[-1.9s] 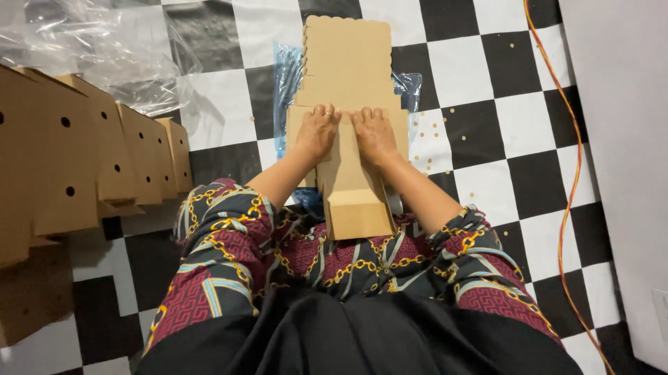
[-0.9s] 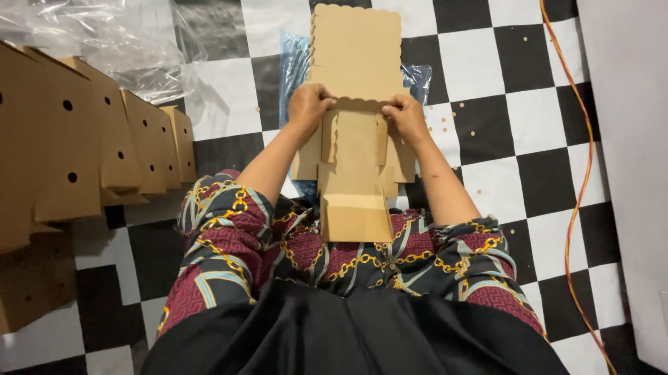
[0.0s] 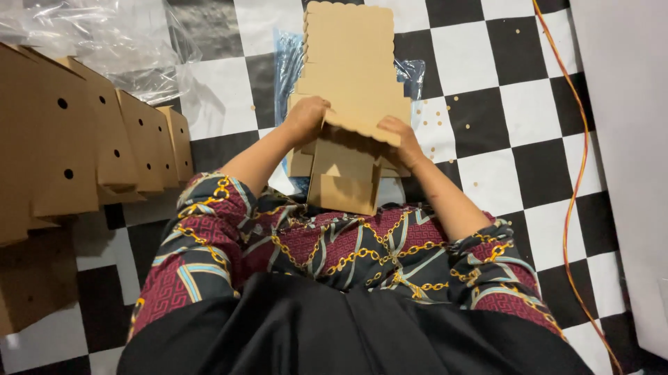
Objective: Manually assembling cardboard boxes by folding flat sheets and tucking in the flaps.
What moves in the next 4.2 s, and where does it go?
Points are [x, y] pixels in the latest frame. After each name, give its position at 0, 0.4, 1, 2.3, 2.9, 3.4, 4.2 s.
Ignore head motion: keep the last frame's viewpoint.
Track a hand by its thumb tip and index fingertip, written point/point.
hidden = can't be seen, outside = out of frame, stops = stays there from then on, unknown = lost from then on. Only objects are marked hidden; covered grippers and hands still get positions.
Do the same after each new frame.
brown cardboard box with scalloped lid: [349, 161] [346, 168] [344, 167] [346, 110] [338, 117] [340, 119] [342, 122]
left hand: [324, 121]/[329, 114] [326, 137]/[333, 135] [309, 136]/[311, 137] [302, 115]/[287, 128] [384, 148]/[380, 148] [393, 138]/[391, 135] [384, 143]/[384, 140]
right hand: [373, 140]/[374, 133] [374, 147]/[365, 138] [374, 143]/[368, 140] [394, 154]/[402, 125] [390, 147]/[393, 142] [387, 158]/[411, 148] [394, 146]/[411, 141]

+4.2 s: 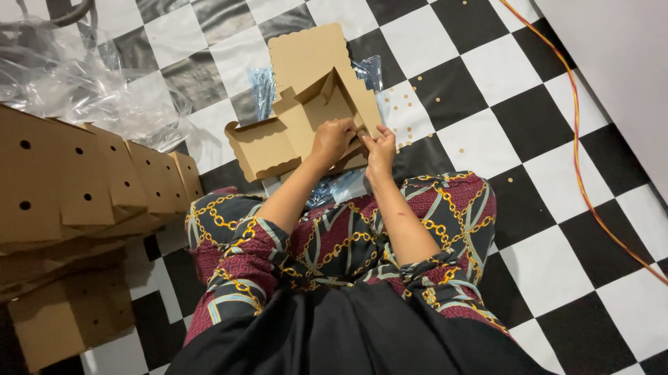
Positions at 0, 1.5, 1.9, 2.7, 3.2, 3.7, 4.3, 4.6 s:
brown cardboard box with scalloped lid: [310, 125] [305, 136] [302, 136] [304, 114] [301, 112] [306, 113] [301, 120] [296, 121]
left hand: [354, 134]/[352, 131] [355, 139]/[357, 133] [345, 125]/[345, 124] [290, 134]/[288, 126] [299, 134]/[288, 126] [329, 138]/[320, 135] [326, 139]/[323, 124] [328, 138]/[327, 124]
right hand: [361, 133]/[378, 126] [361, 142]/[366, 127] [358, 136]/[355, 133] [346, 128]/[353, 127] [326, 142]/[334, 140] [331, 138]/[337, 137] [332, 137]/[342, 126] [335, 138]/[339, 126]

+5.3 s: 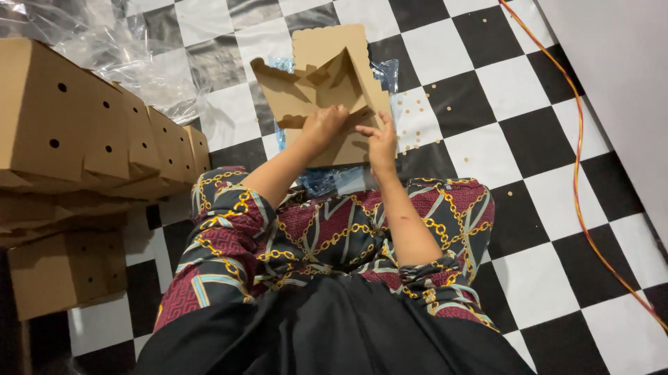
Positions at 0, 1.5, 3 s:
brown cardboard box with scalloped lid: [324, 99] [333, 106] [342, 131]
left hand: [337, 126]/[338, 118] [327, 141]/[328, 141] [304, 122]/[307, 107]
right hand: [371, 139]/[381, 109] [347, 143]/[347, 144] [374, 139]/[377, 135]

